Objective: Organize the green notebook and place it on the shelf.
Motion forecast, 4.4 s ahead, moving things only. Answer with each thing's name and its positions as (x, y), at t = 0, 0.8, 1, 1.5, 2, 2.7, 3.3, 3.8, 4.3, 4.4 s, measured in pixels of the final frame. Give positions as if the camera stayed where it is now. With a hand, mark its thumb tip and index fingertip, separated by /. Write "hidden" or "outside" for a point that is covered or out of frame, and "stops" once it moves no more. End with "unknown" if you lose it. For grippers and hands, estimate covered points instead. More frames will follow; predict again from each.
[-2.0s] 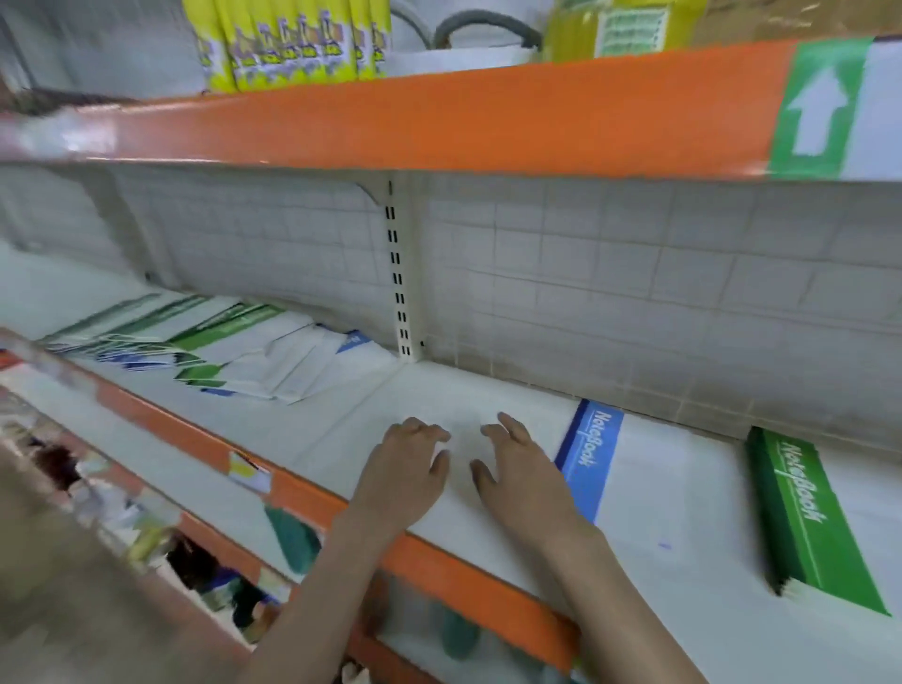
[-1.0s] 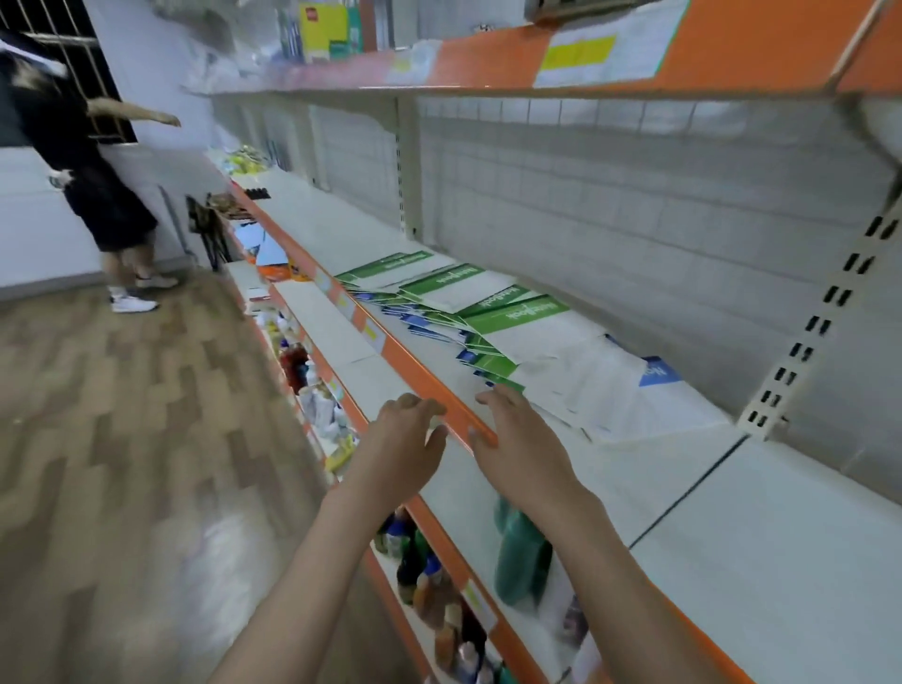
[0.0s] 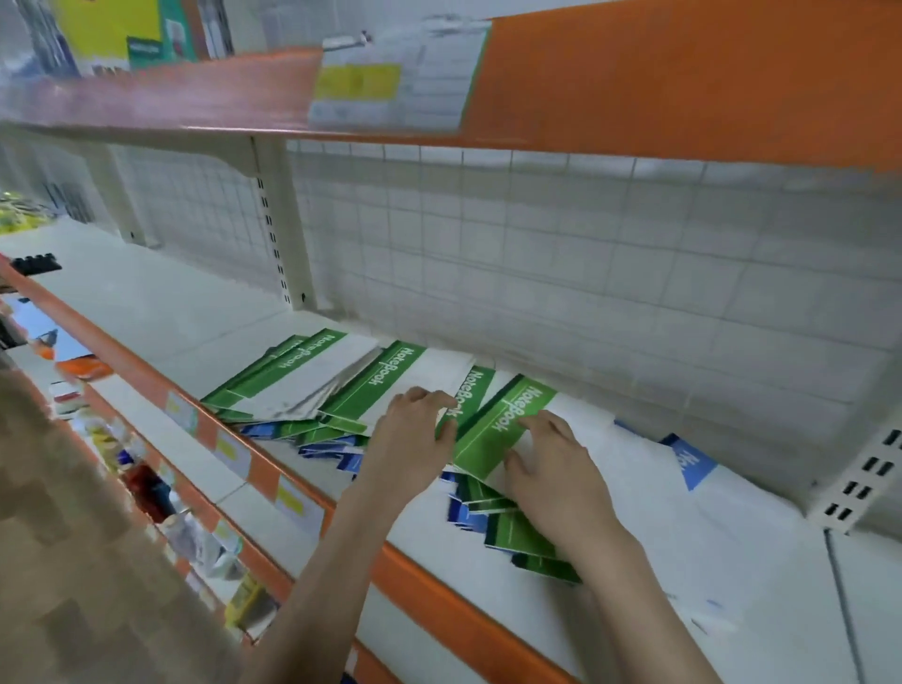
bunch of green and white notebooks: (469, 402) (449, 409) (462, 415) (461, 412) (446, 416) (446, 412) (461, 397) (471, 416) (478, 402) (474, 379)
left hand: (449, 413)/(456, 396) (409, 391)/(393, 361) (421, 395)/(399, 367) (442, 413)/(404, 361) (400, 374)/(424, 371) (426, 366)/(423, 368) (413, 358)/(419, 353) (416, 370)/(420, 367) (425, 347)/(426, 343) (422, 329)/(421, 317)
right hand: (511, 448)/(516, 413) (455, 401)/(484, 402) (463, 405)/(483, 412) (476, 384)/(474, 385) (395, 360)/(407, 388) (418, 348)/(424, 336) (496, 394)/(503, 390) (507, 424)/(513, 420) (484, 368)/(493, 363) (484, 352)/(489, 343)

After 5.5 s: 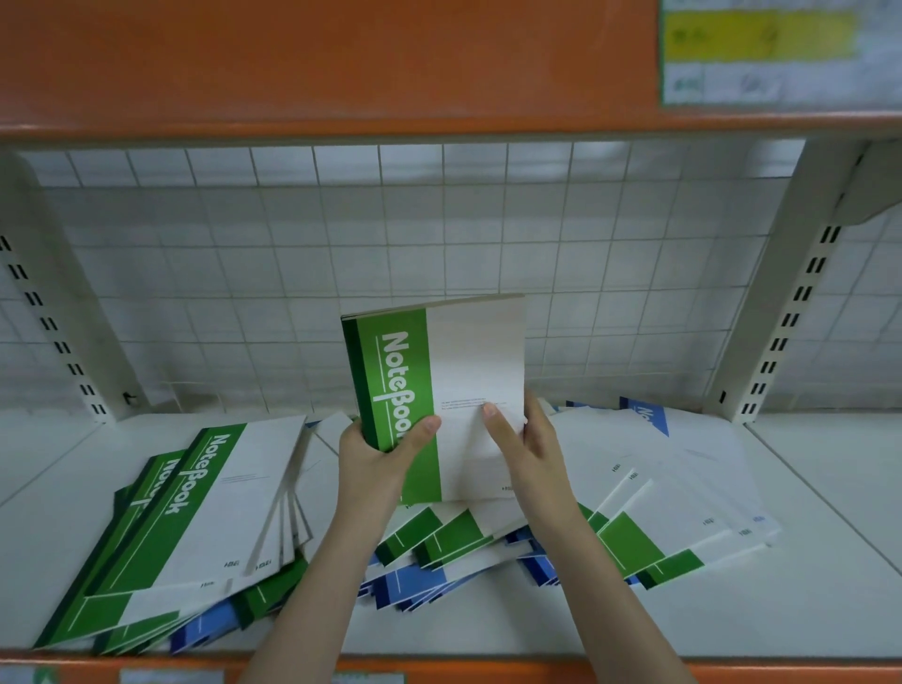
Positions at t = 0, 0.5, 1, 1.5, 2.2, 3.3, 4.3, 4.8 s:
bunch of green and white notebooks: (440, 398) (551, 412) (846, 488) outside outside outside outside outside
left hand: (439, 419)/(421, 408) (495, 380)/(503, 401) (745, 432)/(756, 456) outside outside outside outside outside
right hand: (480, 404)/(477, 387) (595, 408)/(584, 425) outside outside unknown

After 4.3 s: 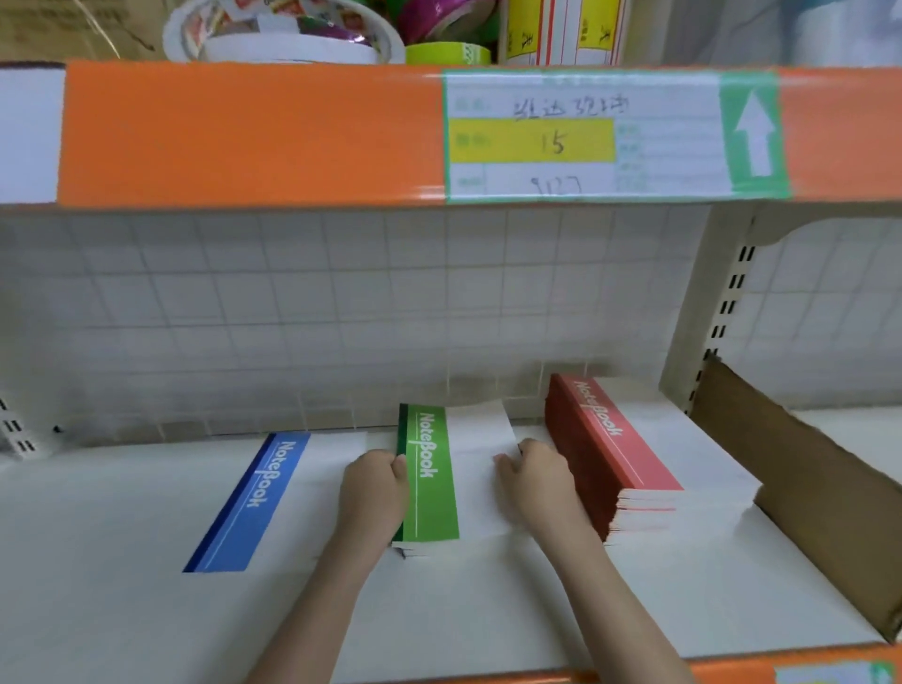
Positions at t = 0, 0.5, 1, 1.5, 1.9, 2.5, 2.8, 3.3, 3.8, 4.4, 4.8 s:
left hand: (394, 448)/(398, 485) (403, 448)/(404, 485) (401, 456)/(403, 489) (391, 442)/(399, 466) (247, 497)/(237, 482) outside outside outside outside outside outside
right hand: (504, 448)/(517, 461) (509, 454)/(516, 467) (512, 457)/(516, 476) (502, 437)/(516, 417) (319, 481)/(321, 446) outside outside outside outside outside outside

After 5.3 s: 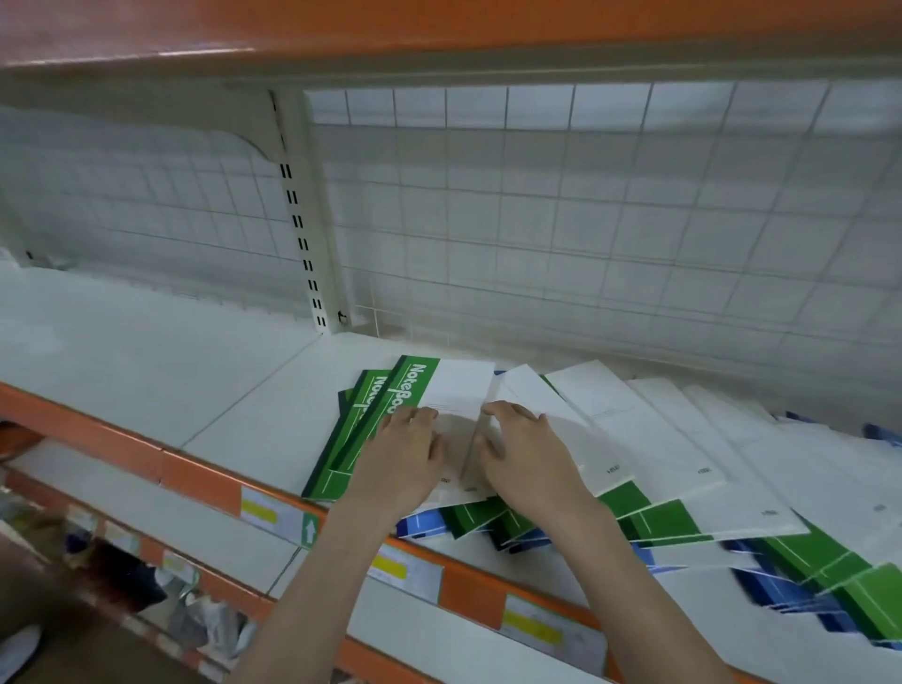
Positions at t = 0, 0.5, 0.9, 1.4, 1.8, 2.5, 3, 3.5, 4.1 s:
left hand: (440, 430)/(436, 410) (434, 438)/(384, 401) (415, 407)/(442, 380) (388, 414)/(420, 392) (396, 420)/(356, 400) (398, 422)/(370, 417) (401, 370)/(418, 375) (388, 405)/(398, 395) (422, 371)/(424, 379)
right hand: (482, 432)/(478, 408) (445, 423)/(443, 397) (413, 376)/(441, 397) (431, 379)/(442, 364) (427, 375)/(422, 372) (426, 374)/(419, 336) (400, 355)/(419, 309) (413, 387)/(420, 325) (421, 365)/(437, 320)

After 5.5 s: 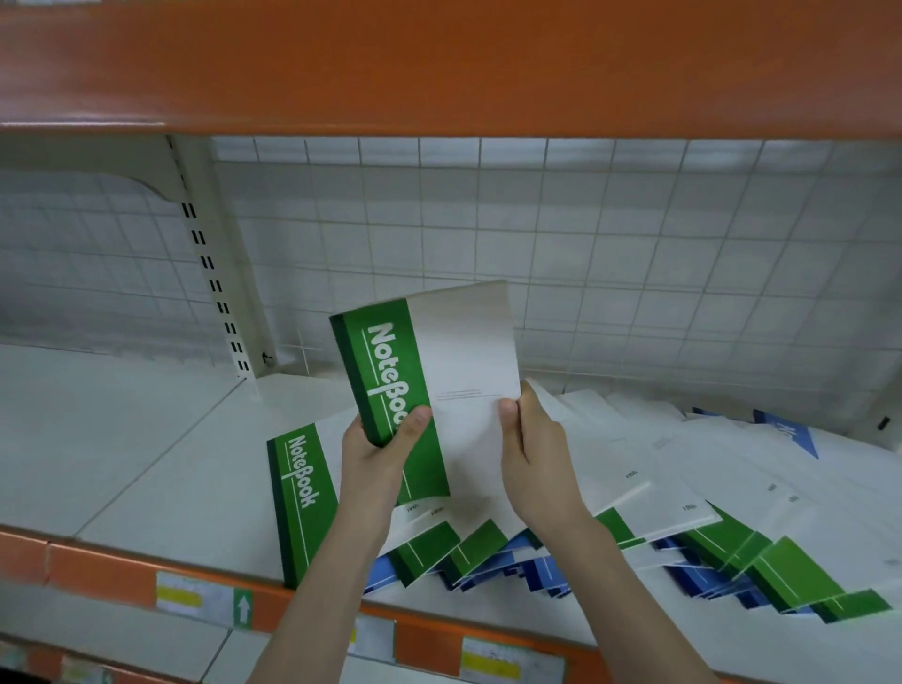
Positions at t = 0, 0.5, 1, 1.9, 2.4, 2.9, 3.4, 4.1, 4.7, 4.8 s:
bunch of green and white notebooks: (434, 395) (598, 447) outside hidden hidden hidden outside outside outside outside
left hand: (430, 410)/(420, 393) (519, 392)/(546, 406) (888, 465)/outside unknown
right hand: (504, 394)/(490, 404) (660, 420)/(659, 460) outside unknown

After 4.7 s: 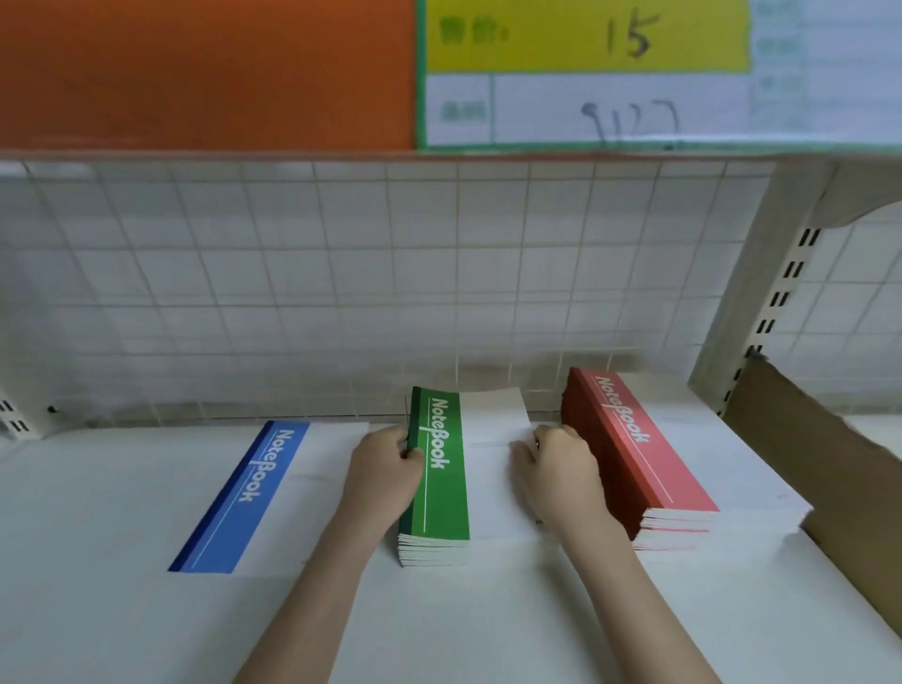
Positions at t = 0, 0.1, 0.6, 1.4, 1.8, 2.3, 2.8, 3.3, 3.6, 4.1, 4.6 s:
left hand: (413, 452)/(433, 455) (413, 449)/(435, 448) (414, 453)/(435, 463) (411, 441)/(416, 441) (376, 444)/(372, 433) (77, 540)/(95, 515) outside outside outside outside outside
right hand: (523, 434)/(536, 452) (523, 435)/(536, 453) (528, 443)/(529, 469) (510, 437)/(531, 428) (445, 427)/(457, 398) (165, 505)/(185, 464) outside outside outside outside outside

